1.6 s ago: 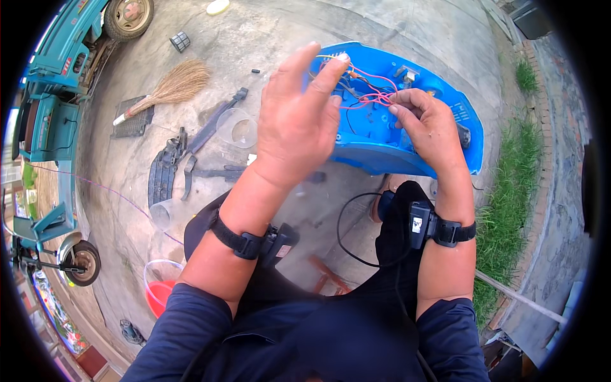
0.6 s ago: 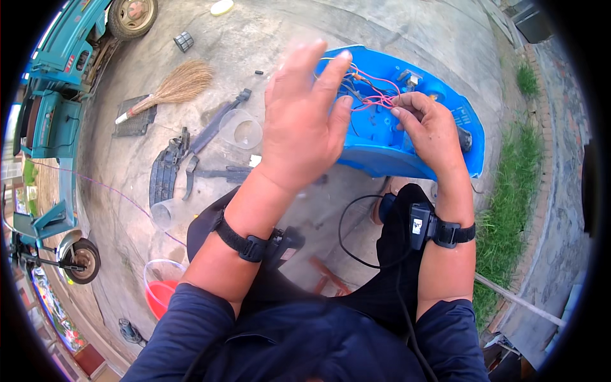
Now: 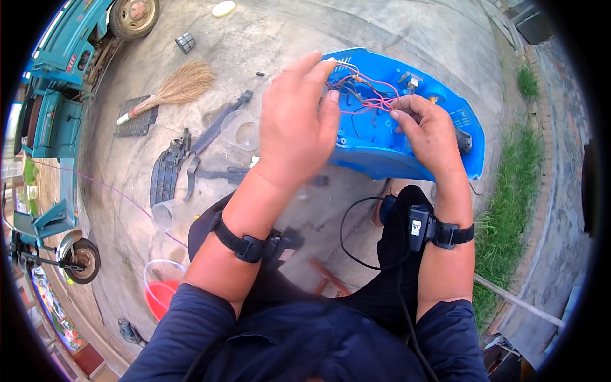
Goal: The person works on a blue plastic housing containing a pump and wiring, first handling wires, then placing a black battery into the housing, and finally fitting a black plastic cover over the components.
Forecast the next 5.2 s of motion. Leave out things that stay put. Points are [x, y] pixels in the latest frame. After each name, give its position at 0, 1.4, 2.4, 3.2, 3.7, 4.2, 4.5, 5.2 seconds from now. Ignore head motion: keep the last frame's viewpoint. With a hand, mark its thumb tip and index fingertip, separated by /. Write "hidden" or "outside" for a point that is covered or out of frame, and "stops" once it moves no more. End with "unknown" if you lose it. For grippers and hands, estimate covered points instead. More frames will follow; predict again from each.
bundle of red and black wires: [370, 98] [369, 75] [370, 87] [364, 62] [366, 58] [370, 75] [372, 79] [372, 82]
left hand: [331, 96]/[330, 63] [329, 109]/[319, 81] [324, 118]/[319, 88] [323, 120]/[316, 91] stops
right hand: [394, 115]/[393, 107] [394, 77]/[386, 70] [363, 125]/[355, 113] [391, 70]/[369, 54] [360, 77]/[345, 61] [387, 110]/[370, 111] [407, 127]/[394, 126] [412, 140]/[396, 122]

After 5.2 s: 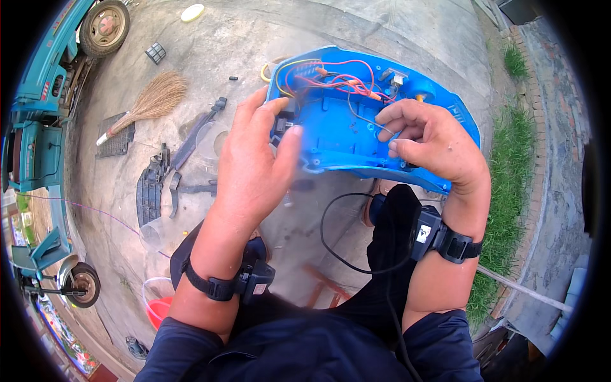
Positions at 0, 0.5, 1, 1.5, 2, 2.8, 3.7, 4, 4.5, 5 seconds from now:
left hand: [295, 131]/[284, 102] [295, 130]/[284, 101] [296, 127]/[283, 99] [296, 130]/[285, 100] [296, 128]/[285, 100] [295, 124]/[281, 89] [273, 83]/[253, 67] [270, 78]/[249, 64] [275, 78]/[241, 59] [266, 77]/[236, 60]
right hand: [399, 147]/[380, 126] [424, 111]/[413, 98] [398, 110]/[398, 92] [380, 99]/[384, 92] [395, 88]/[396, 85] [479, 82]/[475, 72] unknown

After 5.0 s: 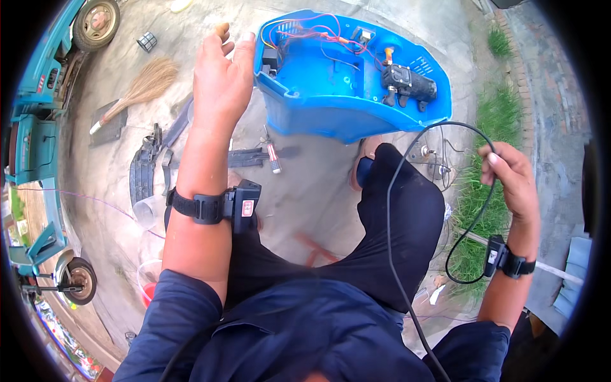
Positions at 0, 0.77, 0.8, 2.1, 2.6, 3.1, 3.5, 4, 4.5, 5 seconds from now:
blue plastic sprayer housing: [348, 76] [357, 76] [356, 76] [335, 109] [337, 99] [340, 112] [340, 107] [348, 81] stops
black battery: hidden hidden hidden [381, 85] [382, 85] [381, 85] [397, 91] [488, 86] [411, 17] [266, 29]
left hand: [250, 36]/[224, 29] [260, 39]/[240, 32] [258, 40]/[240, 32] [139, 37]/[163, 36] [162, 32]/[181, 37] [164, 33]/[180, 39] [163, 34]/[177, 42] [163, 21]/[180, 20] outside [191, 11]/[231, 0]
right hand: [490, 157]/[481, 156] [462, 279]/[466, 276] [462, 278]/[466, 275] [377, 101]/[391, 93] [393, 98]/[408, 91] [376, 101]/[391, 94] [398, 97]/[399, 97] [497, 100]/[490, 90] [470, 45]/[426, 13] outside

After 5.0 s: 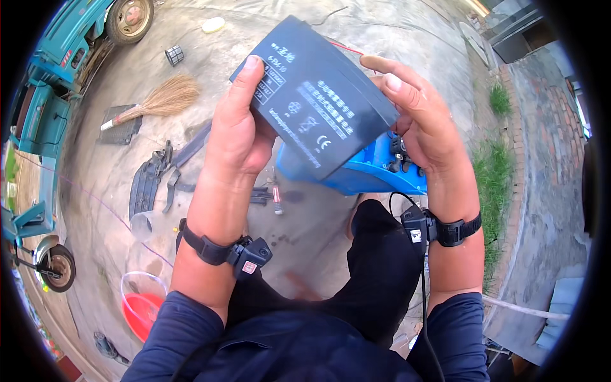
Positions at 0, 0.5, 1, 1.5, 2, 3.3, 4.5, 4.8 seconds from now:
black battery: [313, 97] [281, 88] [287, 93] [284, 92] [289, 93] [364, 140] [356, 120] [365, 123]
bundle of red and black wires: [354, 104] [354, 104] [358, 97] [327, 98] stops
left hand: [252, 59]/[286, 57] [212, 65]/[244, 58] [228, 69]/[250, 67] [227, 69]/[248, 70] [233, 71]/[255, 71] [337, 172]/[348, 80] [360, 160]/[326, 86] [358, 143]/[334, 78]
right hand: [382, 85]/[360, 67] [358, 145]/[349, 139] [362, 121]/[360, 103] [375, 134]/[371, 131] [358, 156]/[362, 101] [413, 132]/[374, 131] [371, 177]/[389, 103] [369, 157]/[385, 103]

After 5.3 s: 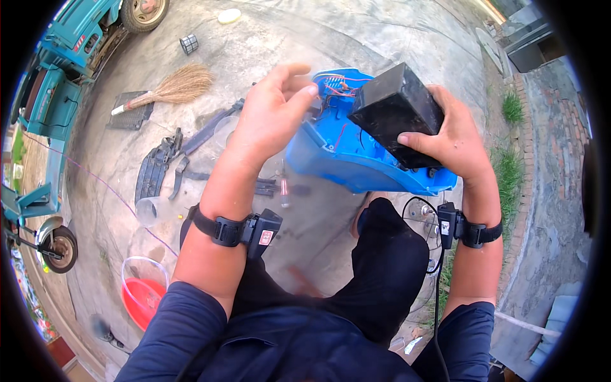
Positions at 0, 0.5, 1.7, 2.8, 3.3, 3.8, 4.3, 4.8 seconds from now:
blue plastic sprayer housing: [363, 143] [363, 143] [363, 143] [363, 143] [363, 143] [363, 143] [374, 134] [369, 136]
black battery: [399, 115] [373, 119] [356, 122] [341, 120] [344, 126] [355, 131] [353, 131] [341, 134]
left hand: [315, 91]/[306, 71] [309, 95]/[305, 79] [314, 99]/[314, 85] [309, 105]/[306, 86] [305, 106]/[302, 89] [304, 105]/[301, 90] [299, 102]/[296, 89] [292, 100]/[288, 88]
right hand: [406, 136]/[420, 96] [388, 146]/[397, 102] [371, 145]/[377, 107] [351, 148]/[360, 113] [362, 157]/[364, 116] [382, 167]/[386, 125] [378, 167]/[382, 125] [413, 134]/[419, 121]

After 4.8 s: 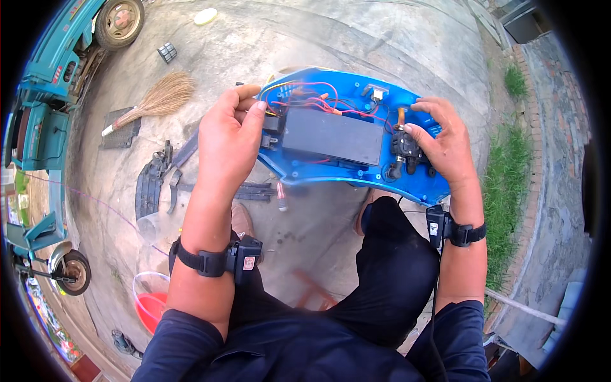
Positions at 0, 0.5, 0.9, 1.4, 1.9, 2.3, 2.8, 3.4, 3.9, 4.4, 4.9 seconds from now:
blue plastic sprayer housing: [357, 134] [351, 137] [355, 132] [373, 124] [400, 128] [415, 138] [423, 152] [435, 164] [431, 165] [415, 152] [366, 127]
left hand: [261, 105]/[256, 92] [252, 109]/[247, 97] [242, 101]/[238, 88] [129, 183]/[127, 173] [208, 262]/[206, 257] [187, 216]/[182, 210] [176, 184]/[169, 177] [175, 184]/[169, 176] [171, 180]/[168, 175] [165, 172]/[166, 167] [158, 174]/[169, 162]
right hand: [410, 126]/[416, 110] [435, 117]/[437, 100] [437, 116]/[434, 110] [453, 106]/[453, 99] [471, 110]/[473, 103] [496, 114]/[490, 115] [504, 119]/[503, 127] [513, 123]/[509, 134] [511, 126]/[502, 136] [500, 122]/[494, 123] [448, 123]/[446, 110]

